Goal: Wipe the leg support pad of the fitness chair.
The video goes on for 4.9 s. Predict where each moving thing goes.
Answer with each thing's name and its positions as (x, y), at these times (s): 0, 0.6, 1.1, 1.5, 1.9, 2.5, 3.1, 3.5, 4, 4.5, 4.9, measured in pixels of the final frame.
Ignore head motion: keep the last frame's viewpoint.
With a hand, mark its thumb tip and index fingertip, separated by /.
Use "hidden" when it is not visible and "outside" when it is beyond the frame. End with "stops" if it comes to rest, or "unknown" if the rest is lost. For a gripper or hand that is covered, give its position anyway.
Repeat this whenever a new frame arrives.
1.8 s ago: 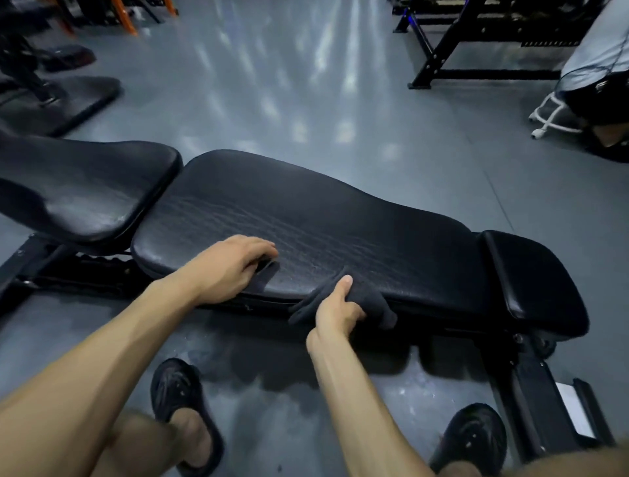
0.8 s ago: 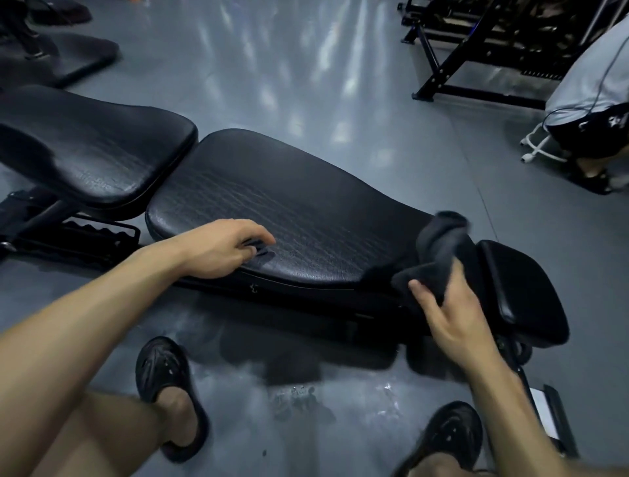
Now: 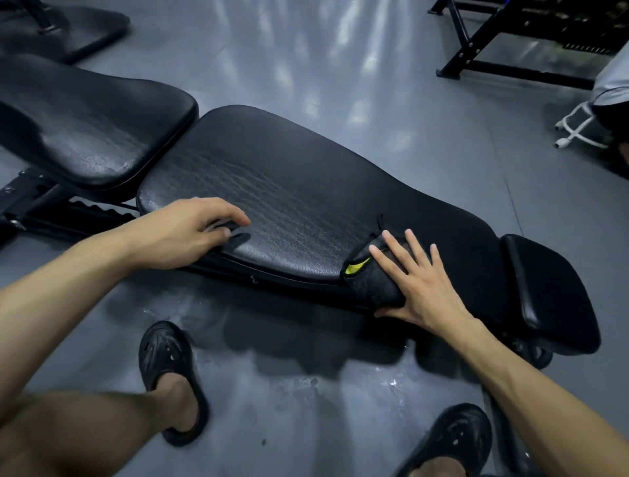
dark gray cloth with yellow lining: (376, 272) (276, 265) (287, 265) (272, 259) (170, 219) (161, 209) (171, 208) (153, 183) (145, 166) (144, 168) (167, 134)
left hand: (227, 232)/(248, 220) (200, 215)/(222, 206) (154, 203)/(174, 187) (126, 196)/(145, 183) (104, 139)/(128, 133) (105, 106)/(131, 107) (103, 134)/(143, 129) (105, 120)/(134, 125) (109, 109)/(133, 115) (98, 117)/(129, 121) (90, 105)/(120, 106)
right hand: (379, 321)/(375, 247) (281, 299)/(271, 236) (294, 297)/(288, 234) (275, 296)/(276, 227) (174, 263)/(168, 185) (157, 256)/(174, 177) (136, 246)/(193, 190) (122, 204)/(156, 150) (115, 182)/(160, 147) (119, 186)/(164, 148) (153, 147)/(178, 131)

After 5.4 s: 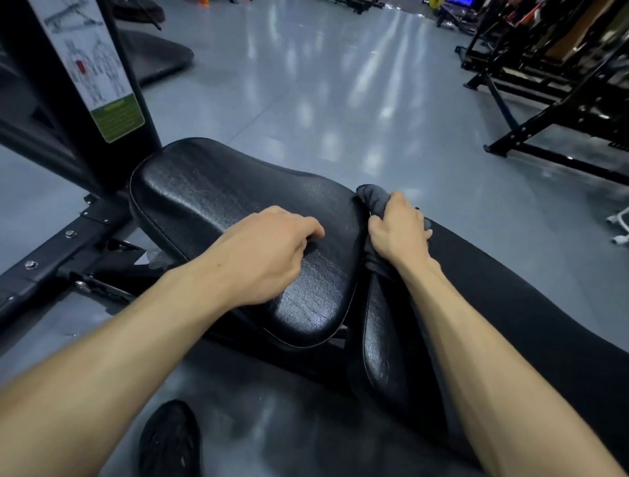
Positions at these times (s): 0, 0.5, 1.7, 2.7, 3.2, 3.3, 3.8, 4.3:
dark gray cloth with yellow lining: (379, 214) (384, 190) (344, 220) (303, 320) (319, 315) (323, 313) (350, 305) (251, 291)
left hand: (297, 234)/(322, 229) (287, 236)/(313, 234) (283, 241)/(309, 235) (263, 269)/(275, 279) (217, 244)/(248, 248) (217, 241)/(251, 246) (177, 228)/(218, 229) (72, 213)/(116, 201)
right hand: (383, 220)/(387, 214) (386, 194)/(394, 192) (350, 208)/(357, 215) (283, 353)/(331, 291) unknown

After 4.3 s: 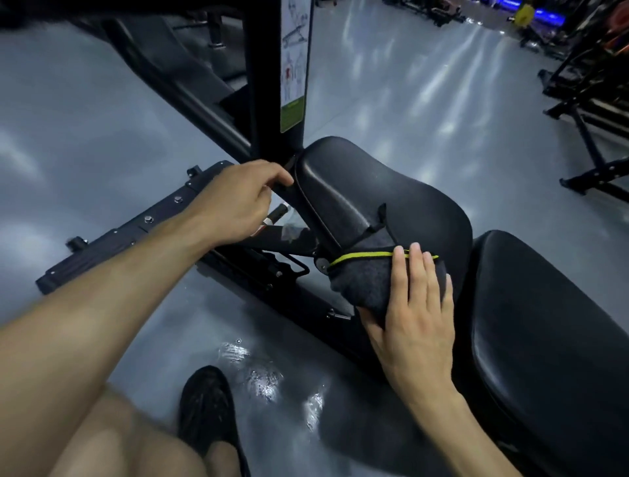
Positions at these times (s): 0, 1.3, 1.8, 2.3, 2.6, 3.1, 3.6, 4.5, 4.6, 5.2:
dark gray cloth with yellow lining: (378, 272) (288, 165) (322, 132) (345, 135) (311, 139) (393, 173) (346, 140) (409, 169) (419, 172) (468, 203)
left hand: (264, 185)/(291, 180) (237, 151)/(263, 144) (265, 139)/(286, 132) (260, 127)/(283, 121) (268, 122)/(289, 117) (297, 150)/(308, 142) (320, 158)/(328, 147) (396, 196)/(397, 188) (392, 202)/(396, 192) (402, 244)/(404, 233)
right hand: (365, 307)/(406, 253) (283, 171)/(307, 148) (320, 116)/(334, 100) (277, 156)/(289, 150) (292, 129)/(301, 141) (380, 142)/(382, 166) (334, 123)/(339, 139) (402, 156)/(401, 174) (411, 159)/(412, 180) (461, 218)/(462, 218)

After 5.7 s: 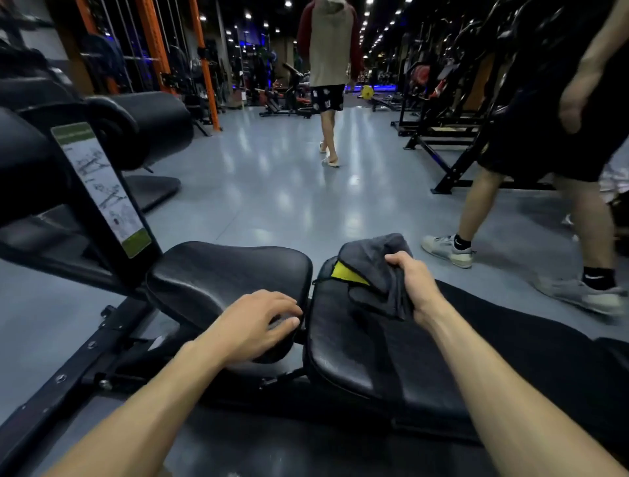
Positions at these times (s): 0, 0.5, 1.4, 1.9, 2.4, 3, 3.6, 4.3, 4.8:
dark gray cloth with yellow lining: (375, 270) (385, 302) (339, 267) (370, 265) (357, 258) (405, 270) (408, 279) (377, 270) (440, 290)
left hand: (297, 318)/(301, 315) (301, 301)/(305, 288) (296, 281)/(299, 270) (296, 284)/(297, 273) (296, 283)/(297, 273) (332, 281)/(333, 271) (360, 280)/(360, 267) (353, 273)/(358, 268) (353, 276)/(357, 269)
right hand: (384, 260)/(375, 267) (380, 321)/(382, 292) (313, 261)/(327, 270) (366, 252)/(371, 267) (339, 255)/(337, 255) (388, 269)/(398, 259) (399, 264)/(406, 274) (370, 254)/(375, 268) (428, 270)/(431, 284)

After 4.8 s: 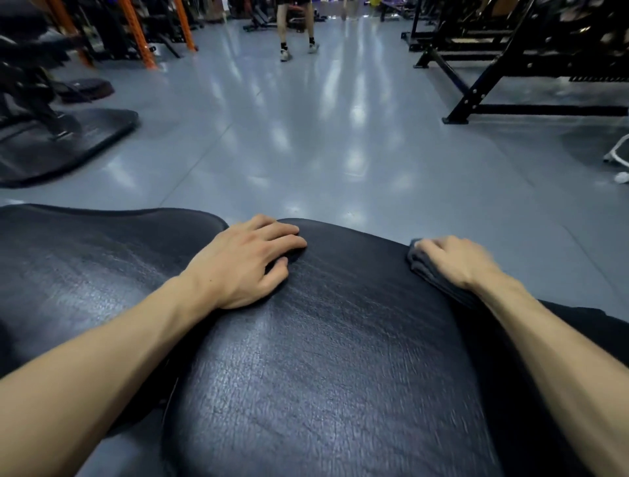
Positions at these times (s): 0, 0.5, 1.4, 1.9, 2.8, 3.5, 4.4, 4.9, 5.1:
dark gray cloth with yellow lining: (434, 270) (503, 298) (478, 282) (474, 288) (488, 295) (626, 333) outside outside outside
left hand: (283, 260)/(298, 245) (288, 260)/(300, 243) (416, 314)/(410, 280) (455, 334)/(455, 300) (497, 334)/(491, 310) (506, 331)/(489, 307) outside outside outside
right hand: (418, 242)/(422, 259) (485, 261)/(478, 281) (456, 265)/(465, 270) (459, 263)/(465, 270) (483, 269)/(480, 285) (625, 303)/(615, 323) outside outside outside

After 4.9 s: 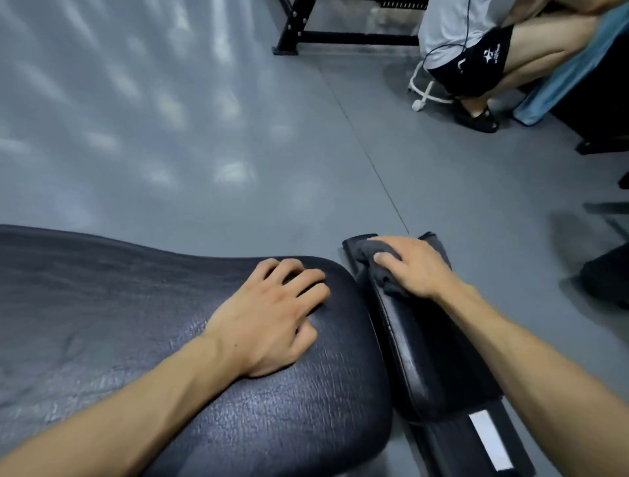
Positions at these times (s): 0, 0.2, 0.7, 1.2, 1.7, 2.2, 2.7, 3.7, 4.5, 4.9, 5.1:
dark gray cloth with yellow lining: (391, 266) (369, 268) (417, 265) (495, 365) (484, 331) (414, 275) (396, 268) (572, 396) (424, 279) (426, 306) (427, 336)
right hand: (379, 254)/(374, 255) (354, 249)/(363, 266) (406, 233)/(410, 257) (498, 345)/(484, 360) (494, 315)/(484, 322) (437, 285)/(451, 262) (406, 277)/(419, 249) (612, 425)/(595, 368) (381, 277)/(379, 253) (395, 338)/(396, 284) (400, 378)/(392, 321)

